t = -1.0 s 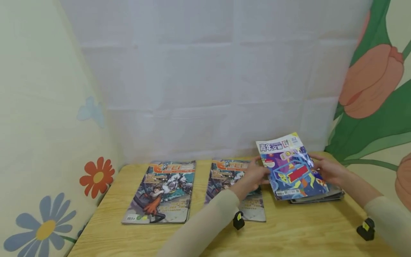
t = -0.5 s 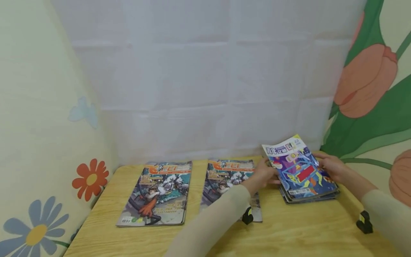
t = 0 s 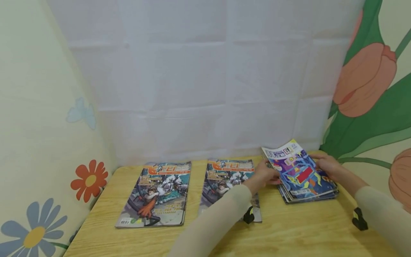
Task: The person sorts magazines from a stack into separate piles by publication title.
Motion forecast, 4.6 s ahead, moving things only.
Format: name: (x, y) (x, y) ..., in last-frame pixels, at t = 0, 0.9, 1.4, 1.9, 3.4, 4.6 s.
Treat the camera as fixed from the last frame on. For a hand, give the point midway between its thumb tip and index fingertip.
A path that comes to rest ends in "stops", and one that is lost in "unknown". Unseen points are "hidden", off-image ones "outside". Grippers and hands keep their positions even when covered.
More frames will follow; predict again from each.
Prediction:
left hand: (260, 166) (251, 166) (232, 169) (213, 176) (198, 175) unknown
right hand: (298, 161) (293, 156) (268, 162) (247, 174) (245, 182) unknown

